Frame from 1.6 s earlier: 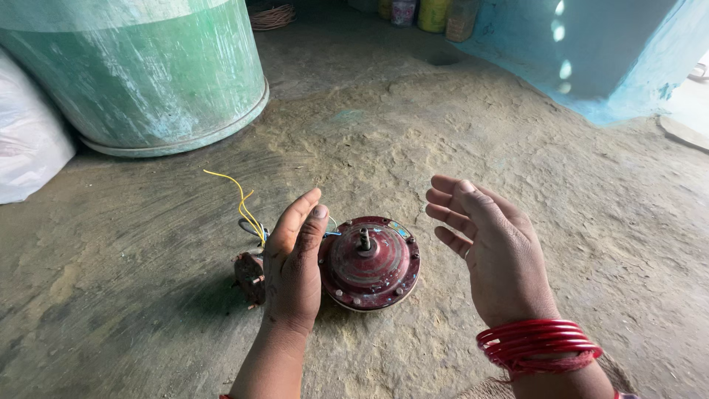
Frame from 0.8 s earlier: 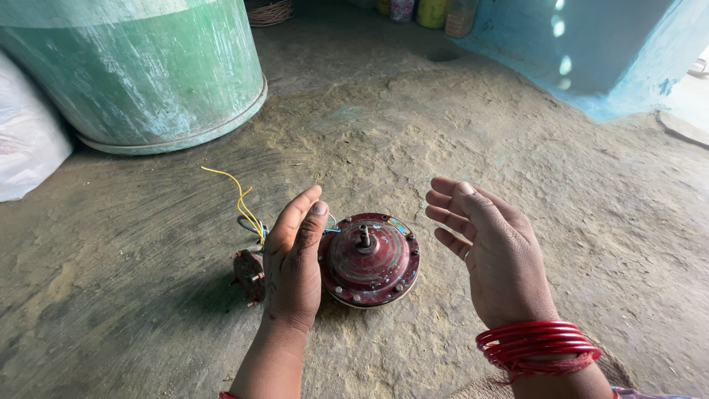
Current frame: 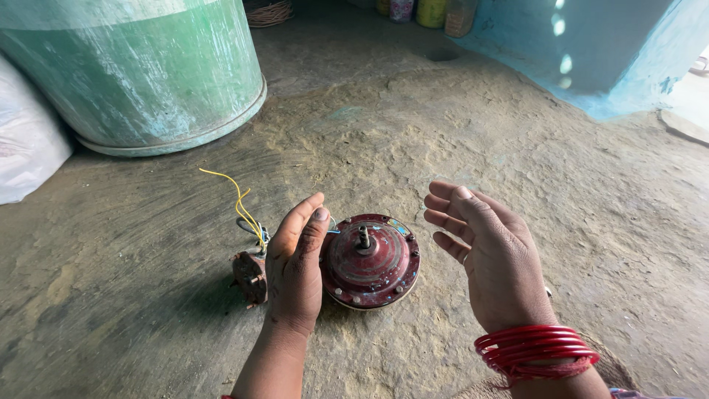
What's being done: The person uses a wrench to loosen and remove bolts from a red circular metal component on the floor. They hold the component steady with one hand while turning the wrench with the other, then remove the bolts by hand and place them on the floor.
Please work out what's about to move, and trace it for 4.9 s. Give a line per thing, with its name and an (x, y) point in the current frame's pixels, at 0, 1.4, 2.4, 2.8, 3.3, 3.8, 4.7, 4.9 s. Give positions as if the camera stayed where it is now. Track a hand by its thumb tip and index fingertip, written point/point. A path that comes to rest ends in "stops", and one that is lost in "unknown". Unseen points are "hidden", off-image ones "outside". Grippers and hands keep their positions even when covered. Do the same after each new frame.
red circular metal housing: (369, 260) (369, 260) (369, 260) (356, 252) (358, 251) (356, 251) (359, 251) (368, 256)
rusty motor with wires: (251, 276) (251, 276) (288, 262) (277, 260) (267, 266) (267, 266) (264, 252) (264, 252)
left hand: (319, 211)/(321, 196) (339, 232)/(342, 227) (305, 256)/(292, 219) (298, 290)/(282, 240) (295, 275)/(254, 246) (291, 278)/(260, 244) (288, 248)/(245, 199) (350, 241)/(318, 202)
right hand: (465, 194)/(435, 188) (450, 208)/(429, 204) (348, 268)/(369, 203) (348, 272)/(369, 221) (350, 272)/(371, 224) (348, 271)/(368, 226) (359, 267)/(377, 229) (391, 253)/(414, 245)

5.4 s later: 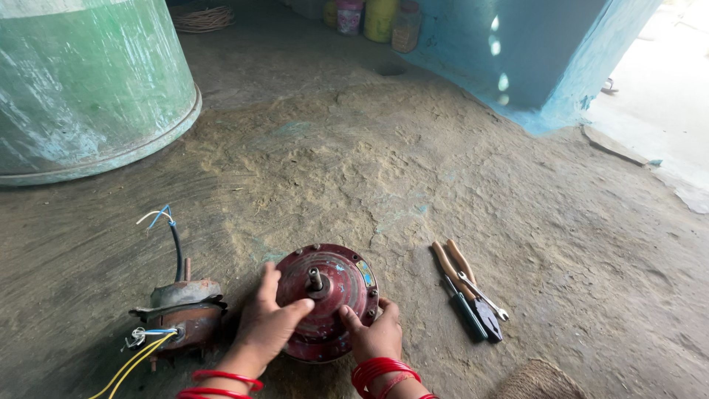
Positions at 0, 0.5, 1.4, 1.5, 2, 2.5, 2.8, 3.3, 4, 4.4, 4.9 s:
silver wrench: (483, 296) (489, 306) (413, 293) (415, 295) (430, 278) (435, 272) (432, 272) (423, 256) (399, 296) (403, 303) (403, 302)
pliers with tan handles: (470, 292) (456, 269) (411, 283) stops
dark green screwdriver: (463, 309) (448, 287) (403, 320) stops
left hand: (309, 299)/(271, 263) (331, 341)/(302, 272) stops
right hand: (343, 309)/(383, 303) (428, 301)/(455, 271) (404, 299)/(418, 292) (414, 305)/(418, 298) (433, 286)/(436, 284) (436, 269)/(433, 271) (425, 276)/(428, 269) (433, 272)/(422, 253) (408, 298)/(399, 295) (419, 303)/(404, 299) (412, 305)/(411, 304)

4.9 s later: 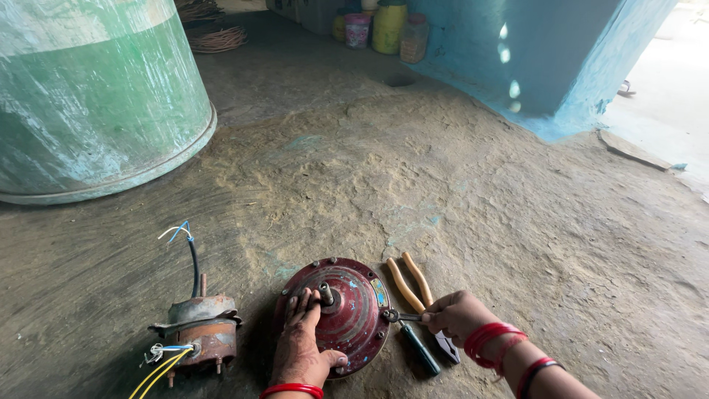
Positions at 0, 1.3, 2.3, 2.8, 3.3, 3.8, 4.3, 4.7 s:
silver wrench: (417, 318) (410, 323) (409, 329) (410, 314) (400, 299) (425, 318) (405, 345) (403, 342)
left hand: (343, 361)/(314, 288) (353, 357)/(305, 291) (357, 362)/(309, 289) stops
right hand: (425, 322)/(424, 321) (422, 332)/(414, 318) (415, 338)/(413, 333) (417, 318)/(410, 311) (404, 295)/(402, 296) (431, 327)/(427, 320) (409, 357)/(409, 348) (406, 358)/(404, 339)

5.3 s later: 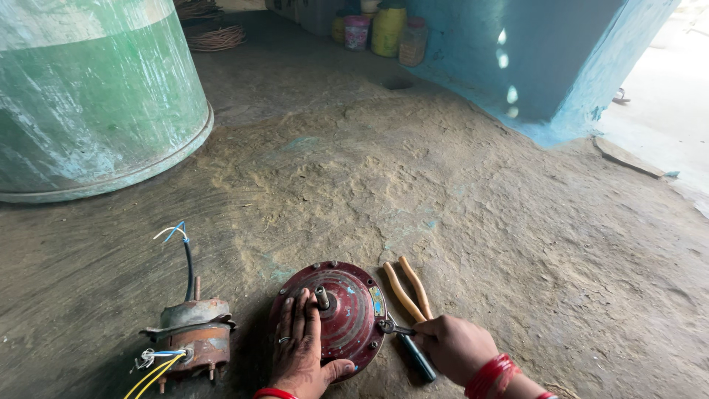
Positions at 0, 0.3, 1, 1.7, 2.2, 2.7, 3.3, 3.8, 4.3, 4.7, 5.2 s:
silver wrench: (412, 332) (405, 315) (416, 302) (396, 351) (410, 336) (399, 315) (418, 321) (409, 346) (407, 349) (408, 345) (406, 354)
left hand: (353, 366)/(310, 293) (352, 369)/(309, 294) (350, 369)/(309, 292) (349, 366)/(309, 291) (348, 368)/(313, 290) (346, 370)/(315, 291) (335, 367)/(315, 287) (300, 351)/(314, 304) (356, 362)/(308, 294) (345, 371)/(313, 289) (318, 359)/(316, 298)
right hand: (419, 340)/(414, 335) (411, 314)/(408, 313) (425, 306)/(420, 305) (398, 355)/(394, 369) (415, 337)/(417, 350) (405, 317)/(408, 317) (424, 329)/(427, 331) (417, 354)/(411, 361) (411, 355)/(405, 362) (414, 348)/(406, 358) (411, 356)/(405, 367)

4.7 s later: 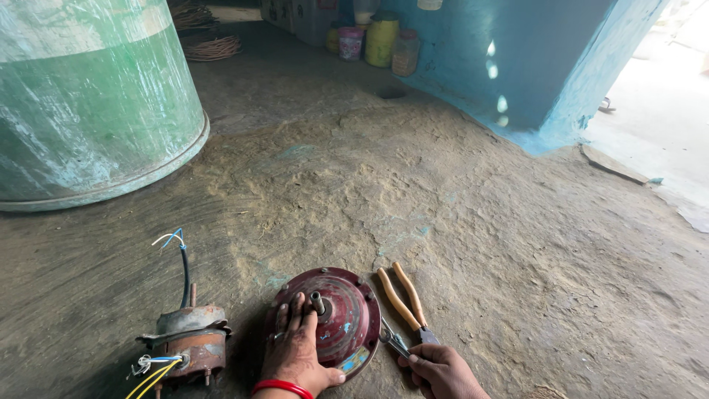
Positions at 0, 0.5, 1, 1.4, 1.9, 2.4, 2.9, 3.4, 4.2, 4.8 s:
silver wrench: (404, 352) (402, 361) (398, 372) (399, 372) (397, 369) (401, 356) (387, 326) (410, 335) (396, 352) (398, 318)
left hand: (342, 379)/(310, 297) (315, 366)/(313, 306) (361, 389)/(307, 300) (361, 388)/(306, 300) (363, 387)/(305, 299) (363, 386)/(304, 297) (363, 384)/(306, 299) (364, 354)/(303, 299) stops
right hand: (410, 355)/(402, 365) (407, 363)/(401, 374) (407, 374)/(403, 386) (405, 371)/(403, 382) (399, 370)/(401, 382) (407, 358)/(409, 369) (389, 315)/(393, 313) (417, 337)/(421, 344) (398, 351)/(400, 369) (401, 314)/(405, 316)

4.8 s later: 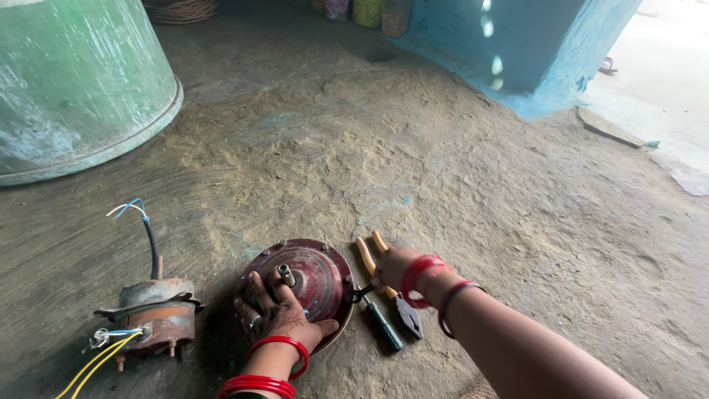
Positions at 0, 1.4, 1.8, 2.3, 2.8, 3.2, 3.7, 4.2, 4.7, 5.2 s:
silver wrench: (372, 286) (361, 332) (358, 331) (366, 321) (359, 292) (344, 297) (376, 302) (361, 334) (358, 329) (369, 318)
left hand: (336, 321)/(270, 267) (321, 315)/(268, 267) stops
right hand: (375, 282)/(380, 284) (367, 334)/(365, 351) (362, 335)/(359, 349) (370, 322)/(373, 338) (365, 284)/(364, 273) (339, 276)/(343, 276) (380, 307)/(382, 318) (364, 335)/(362, 344) (361, 332)/(360, 346) (375, 317)/(376, 326)

